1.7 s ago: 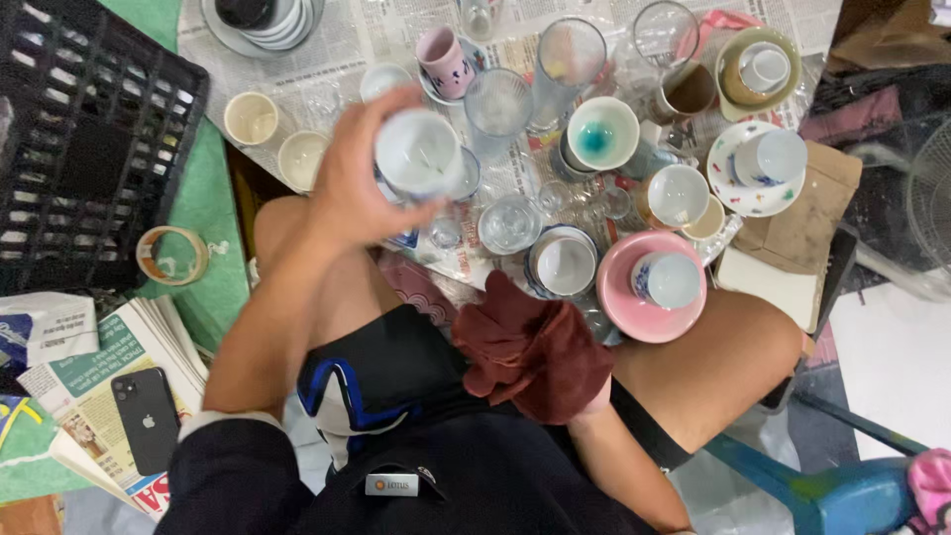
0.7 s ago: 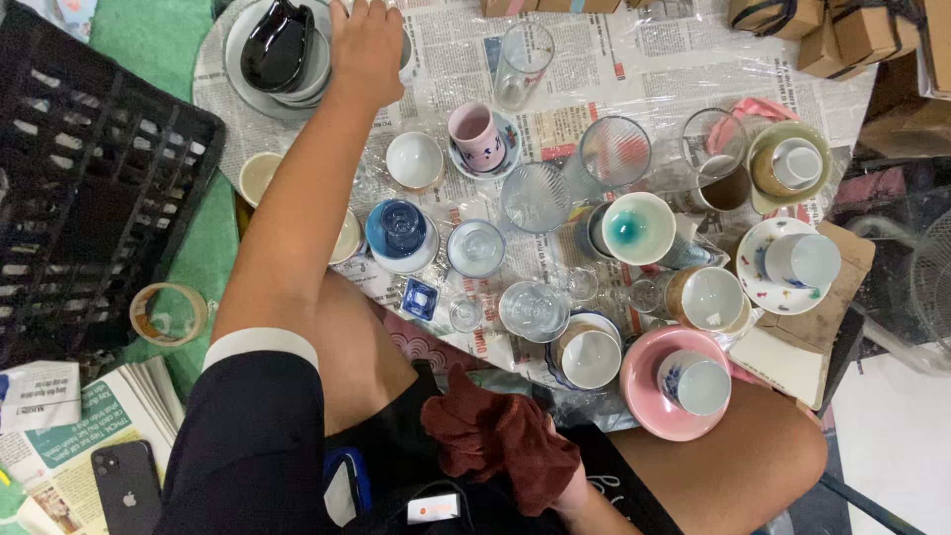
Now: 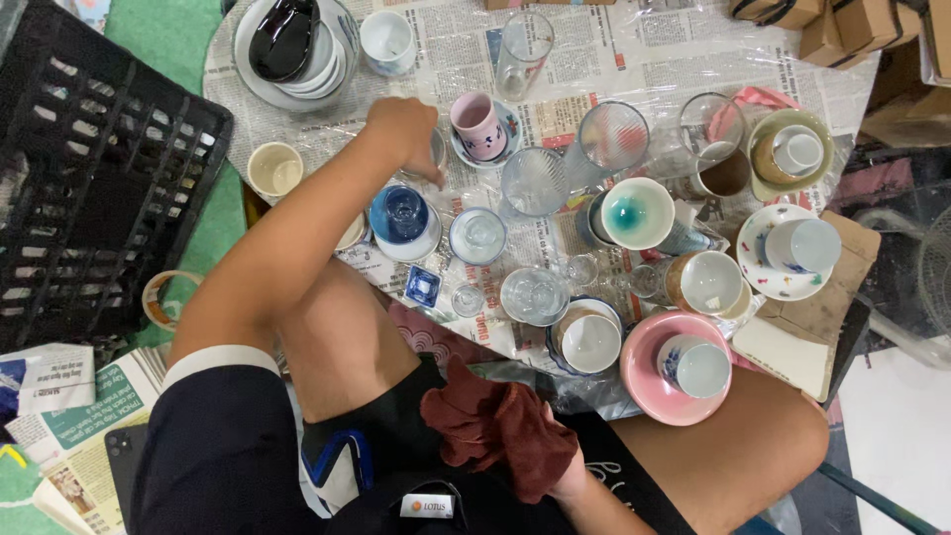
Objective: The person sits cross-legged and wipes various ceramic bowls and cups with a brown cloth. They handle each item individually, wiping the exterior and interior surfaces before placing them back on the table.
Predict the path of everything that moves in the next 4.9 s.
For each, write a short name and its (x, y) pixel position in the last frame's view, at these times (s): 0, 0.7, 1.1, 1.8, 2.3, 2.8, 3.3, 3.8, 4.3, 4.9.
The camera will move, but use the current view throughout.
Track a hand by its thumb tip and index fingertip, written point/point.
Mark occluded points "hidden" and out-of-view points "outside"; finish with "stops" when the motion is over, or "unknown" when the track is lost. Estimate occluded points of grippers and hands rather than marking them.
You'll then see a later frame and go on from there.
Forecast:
orange-tan bowl with white interior: (431, 152) (410, 182) (537, 346) (531, 384) (525, 417) (537, 425) (565, 418) (540, 393) (515, 367) (521, 407)
reddish-brown cloth: (498, 427) (536, 445) (658, 435) (542, 392) (547, 392) (564, 408) (582, 373) (581, 364) (666, 366) (554, 374)
left hand: (435, 186)/(418, 130) (410, 196)/(423, 105) (505, 298)/(555, 305) (543, 440)/(554, 404) (533, 444)/(536, 373) (546, 441)/(545, 386) (565, 448)/(567, 372) (536, 436)/(506, 321) (471, 357)/(525, 313) (530, 373)/(541, 376)
right hand: (516, 428)/(511, 401) (504, 446)/(532, 385) (566, 480)/(595, 411) (532, 454)/(544, 407) (547, 436)/(558, 356) (558, 439)/(553, 356) (589, 366)/(581, 342) (604, 363)/(612, 336) (710, 414)/(713, 366) (537, 419)/(533, 397)

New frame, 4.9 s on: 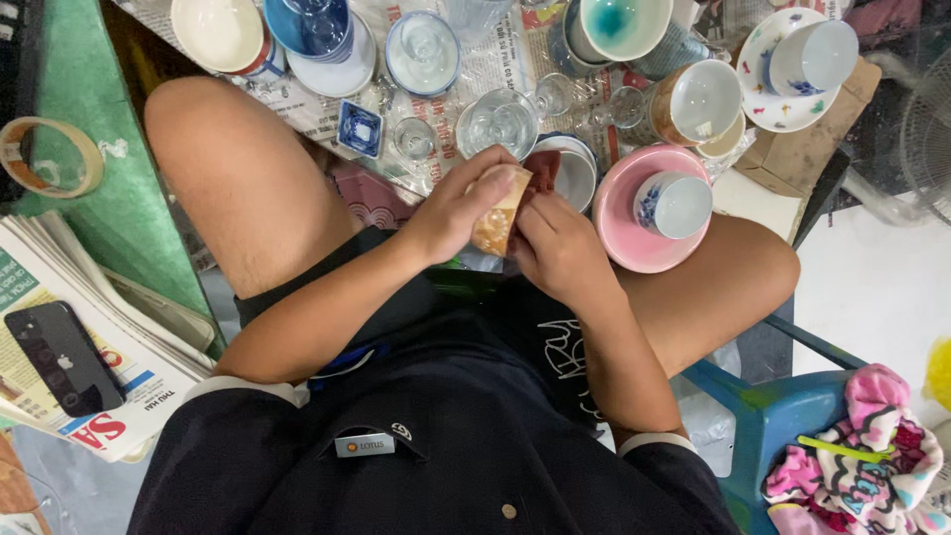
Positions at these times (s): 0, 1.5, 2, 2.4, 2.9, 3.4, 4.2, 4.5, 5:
orange-tan bowl with white interior: (501, 210) hidden hidden (531, 234) (510, 170) (490, 192) (531, 216) (546, 223) (539, 221)
reddish-brown cloth: (535, 186) (502, 212) (513, 217) (560, 181) (569, 229) (539, 199) (551, 225) (585, 211) (499, 233)
left hand: (509, 176)/(521, 188) (515, 191)/(551, 162) (543, 259)/(554, 201) (544, 277)/(551, 190) (533, 240)/(468, 148) (513, 219)/(523, 138) (550, 235)/(539, 150) (554, 267)/(550, 168) (516, 193)/(548, 185)
right hand: (514, 239)/(511, 211) (490, 294)/(501, 195) (527, 286)/(557, 199) (563, 202)/(560, 132) (557, 198)/(548, 134) (510, 296)/(565, 160) (573, 220)/(568, 163) (626, 182)/(592, 130) (492, 287)/(500, 198)

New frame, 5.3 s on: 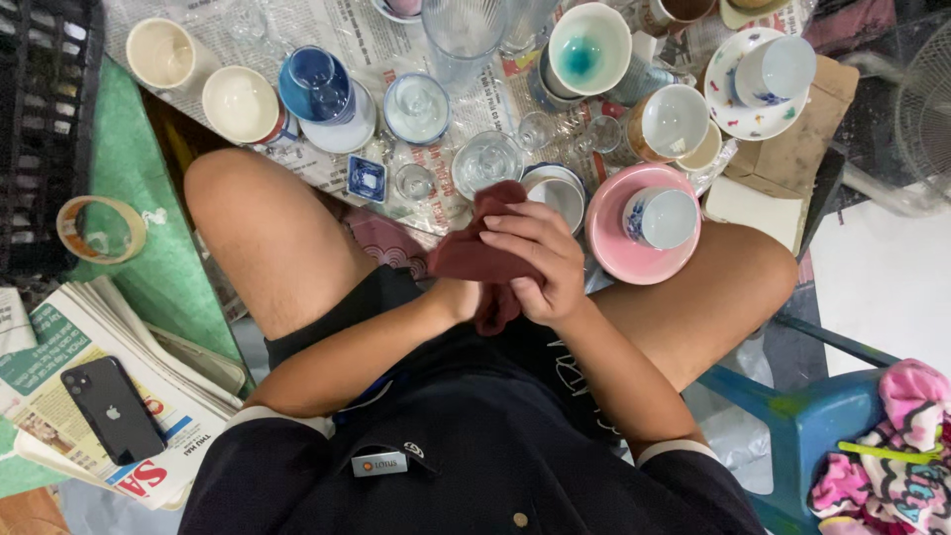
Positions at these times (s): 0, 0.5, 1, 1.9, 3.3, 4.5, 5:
orange-tan bowl with white interior: (520, 245) (512, 243) (502, 243) (506, 229) hidden (499, 197) (491, 198)
reddish-brown cloth: (483, 253) (542, 231) (533, 221) (573, 210) (506, 256) (506, 240) (488, 252)
left hand: (513, 256)/(525, 231) (533, 276)/(517, 192) (526, 296)/(532, 215) (495, 266)/(506, 173) (524, 252)/(533, 198) (490, 270)/(508, 183) (479, 210)/(509, 186)
right hand: (505, 276)/(489, 229) (523, 228)/(524, 171) (532, 268)/(508, 183) (571, 219)/(577, 186) (550, 231)/(524, 164) (514, 256)/(540, 206) (519, 243)/(545, 218)

